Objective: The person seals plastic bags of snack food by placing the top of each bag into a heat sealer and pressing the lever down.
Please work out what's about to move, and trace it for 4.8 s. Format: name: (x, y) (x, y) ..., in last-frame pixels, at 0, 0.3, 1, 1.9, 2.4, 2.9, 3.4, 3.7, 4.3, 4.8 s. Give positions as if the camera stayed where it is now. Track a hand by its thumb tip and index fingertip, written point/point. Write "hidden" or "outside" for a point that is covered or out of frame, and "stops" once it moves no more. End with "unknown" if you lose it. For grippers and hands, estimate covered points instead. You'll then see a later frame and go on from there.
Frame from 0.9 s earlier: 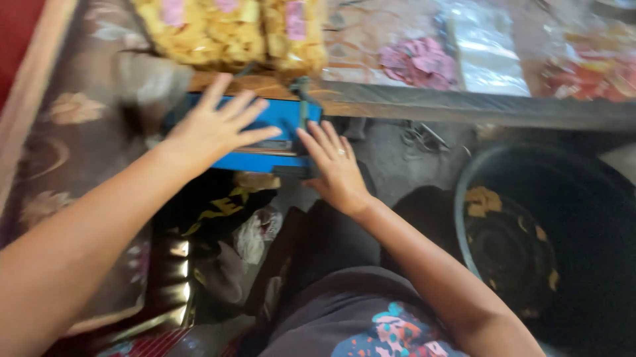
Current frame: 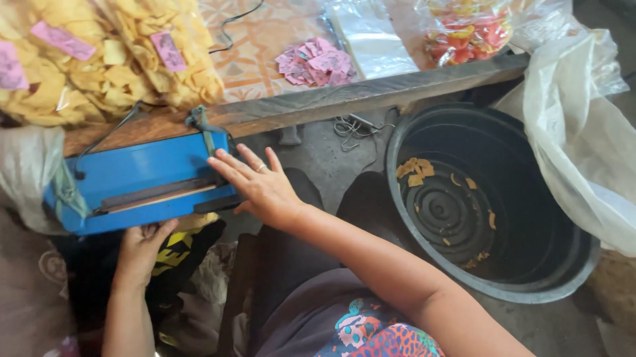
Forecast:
blue heat sealer: (144, 184) (144, 184) (146, 184) (158, 178) (158, 178) (160, 177) (150, 181) stops
left hand: (174, 221)/(162, 201) (175, 217)/(173, 206) (179, 215)/(174, 204) (184, 210)/(172, 188) (188, 210)/(173, 186) (191, 210)/(166, 182) (189, 213)/(173, 191) (190, 214)/(167, 193) (191, 216)/(171, 202) (194, 219)/(183, 214)

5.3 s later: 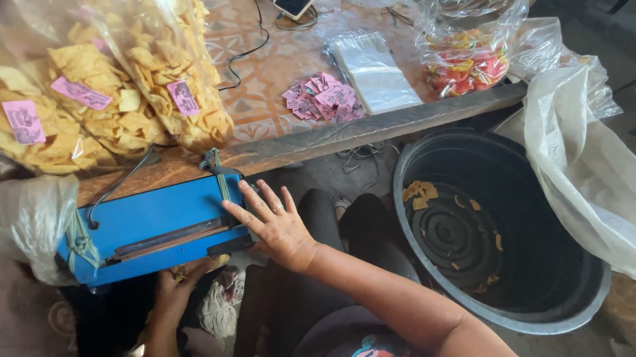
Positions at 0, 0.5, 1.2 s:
left hand: (209, 263)/(206, 251) (208, 262)/(189, 258) (200, 261)/(163, 239)

